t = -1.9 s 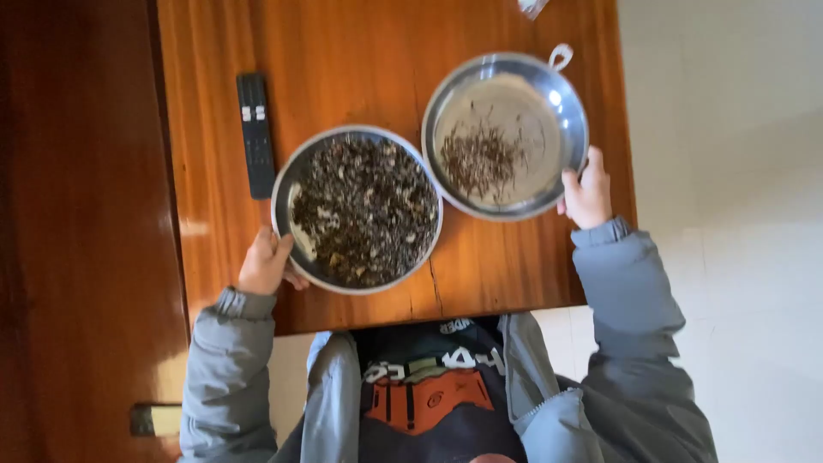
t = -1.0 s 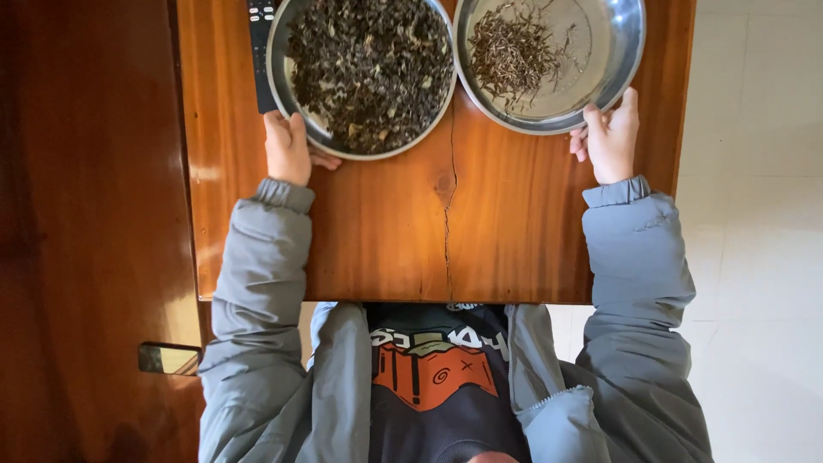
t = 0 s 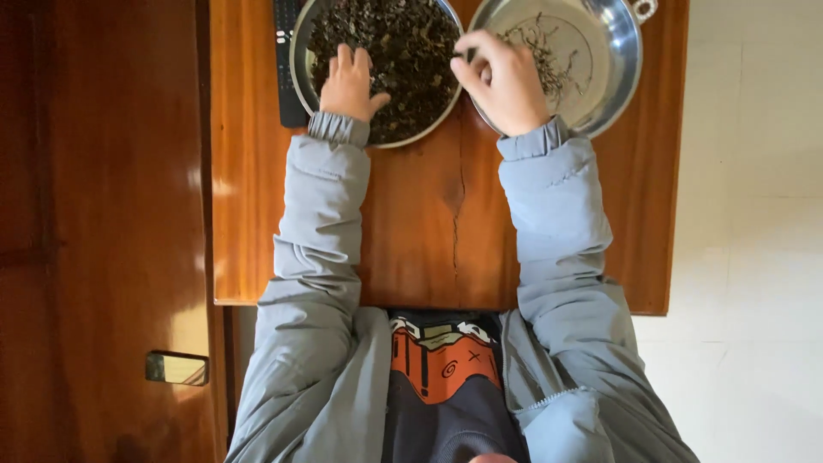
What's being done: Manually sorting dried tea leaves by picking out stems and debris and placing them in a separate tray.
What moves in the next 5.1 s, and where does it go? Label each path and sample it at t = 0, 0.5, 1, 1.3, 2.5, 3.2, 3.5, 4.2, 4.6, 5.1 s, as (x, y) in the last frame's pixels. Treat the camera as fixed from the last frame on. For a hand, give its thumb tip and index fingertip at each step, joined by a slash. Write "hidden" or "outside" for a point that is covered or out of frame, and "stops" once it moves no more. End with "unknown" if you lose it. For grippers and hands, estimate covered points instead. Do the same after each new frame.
left hand: (387, 97)/(364, 64) (370, 81)/(366, 71) (424, 103)/(416, 84) (402, 102)/(411, 92) (409, 110)/(396, 87) (397, 91)/(395, 85) (393, 100)/(398, 89) (393, 83)/(395, 84) stops
right hand: (456, 59)/(456, 47) (450, 65)/(450, 58) (451, 64)/(455, 65) (453, 68)/(457, 67) (447, 74)/(450, 68) (446, 80)/(448, 71) (454, 113)/(465, 111) (475, 159)/(468, 163) (470, 166)/(464, 163) (407, 93)/(412, 78)

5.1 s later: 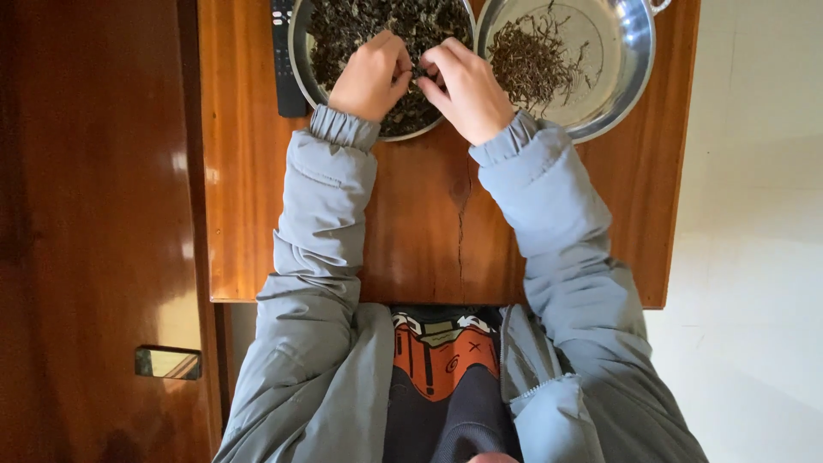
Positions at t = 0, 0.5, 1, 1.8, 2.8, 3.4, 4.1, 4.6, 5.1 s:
left hand: (404, 69)/(403, 65) (406, 85)/(403, 73) (387, 86)/(390, 85) (409, 80)/(398, 88) (423, 76)/(412, 82) (401, 85)/(378, 59) (372, 70)/(360, 41) (361, 50)/(376, 34) (350, 49)/(375, 37)
right hand: (421, 82)/(427, 66) (434, 65)/(438, 66) (547, 24)/(540, 40) (439, 113)/(441, 119) (467, 94)/(464, 112) (428, 89)/(435, 37) (406, 63)/(384, 46) (376, 36)/(366, 33) (409, 44)/(409, 44)

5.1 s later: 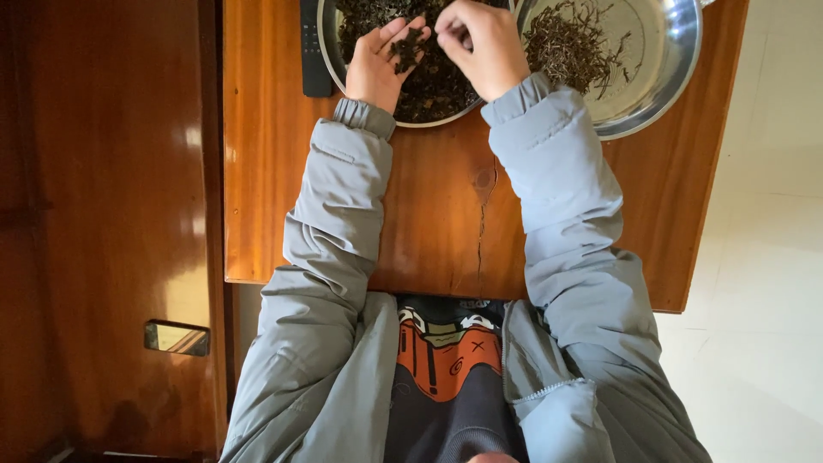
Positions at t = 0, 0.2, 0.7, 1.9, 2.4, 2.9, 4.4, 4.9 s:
left hand: (376, 31)/(403, 19) (375, 33)/(404, 20) (383, 35)/(409, 28) (414, 55)/(408, 19) (410, 58)/(411, 21) (398, 44)/(412, 13) (410, 74)/(424, 38) (395, 23)/(397, 8)
right hand: (439, 29)/(440, 29) (426, 60)/(431, 48) (421, 53)/(425, 51) (423, 56)/(425, 55) (421, 85)/(425, 54) (438, 77)/(440, 63) (483, 67)/(468, 59) (474, 73)/(462, 64)

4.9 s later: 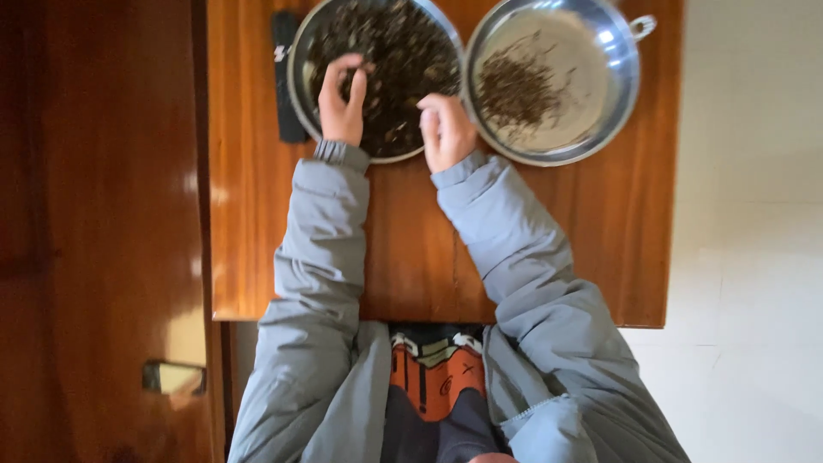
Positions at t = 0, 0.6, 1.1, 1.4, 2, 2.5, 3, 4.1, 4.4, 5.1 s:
left hand: (359, 74)/(361, 60) (337, 69)/(354, 54) (349, 68)/(367, 53) (350, 65)/(369, 51) (346, 65)/(367, 48) (345, 60)/(370, 45) (343, 61)/(372, 44) (350, 83)/(353, 78) (337, 96)/(338, 102) (361, 128)/(351, 128)
right hand: (429, 112)/(420, 105) (406, 102)/(405, 97) (386, 82)/(392, 77) (394, 74)/(395, 79) (380, 75)/(382, 66) (396, 61)/(394, 60) (388, 69)/(388, 68) (400, 98)/(392, 88) (444, 93)/(444, 89) (513, 110)/(513, 109)

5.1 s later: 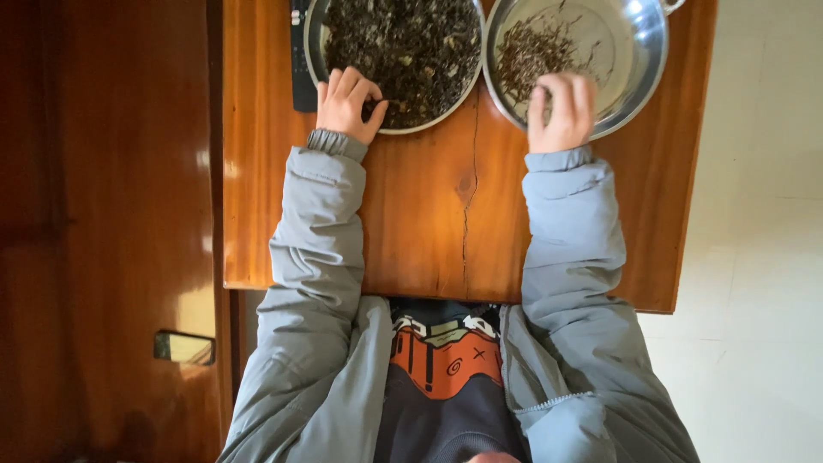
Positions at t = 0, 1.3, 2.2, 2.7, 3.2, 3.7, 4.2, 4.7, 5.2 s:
round metal tray of dried tea leaves: (395, 45) (395, 45) (395, 45) (397, 45) (385, 73) (391, 64) stops
round metal tray with tea stems: (575, 51) (575, 51) (575, 51) (577, 50) (557, 61) (575, 53) stops
left hand: (384, 99)/(374, 98) (389, 91)/(393, 90) (402, 82)/(402, 78) (447, 112)/(438, 112) (446, 131)/(439, 127) (352, 76)/(355, 74) (368, 117)/(362, 108) (370, 99)/(359, 100) (430, 95)/(422, 93)
right hand: (542, 82)/(542, 82) (425, 98)/(423, 95) (530, 72)/(518, 77) (508, 105)/(520, 114) (502, 111)/(510, 124) (494, 114)/(501, 122) (474, 146)/(478, 146) (477, 142)/(478, 142) (480, 124)/(480, 120)

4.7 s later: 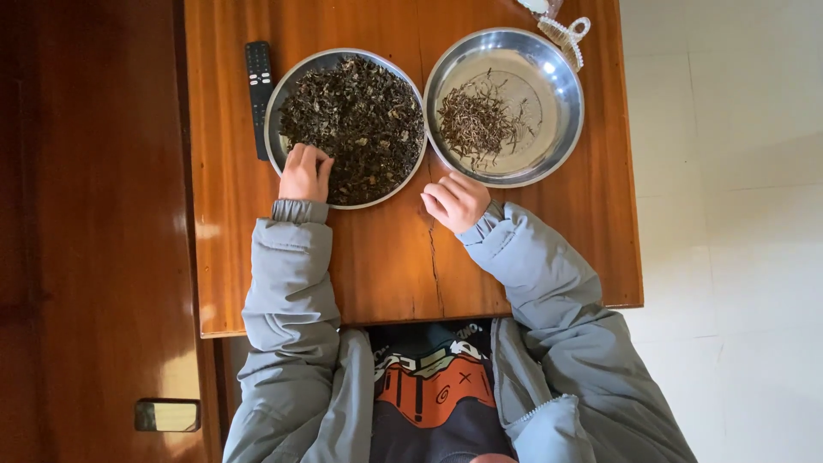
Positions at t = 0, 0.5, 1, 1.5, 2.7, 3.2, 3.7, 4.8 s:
left hand: (332, 159)/(322, 160) (384, 151)/(377, 150) (430, 169)/(425, 164) (423, 176)/(423, 170) (384, 176)/(359, 130) (341, 132)/(339, 116) (387, 159)/(383, 121) (342, 131)/(349, 117)
right hand: (425, 192)/(427, 191) (425, 176)/(425, 173) (427, 163)/(426, 159) (426, 169)/(423, 172) (473, 139)/(486, 165) (467, 144)/(477, 165) stops

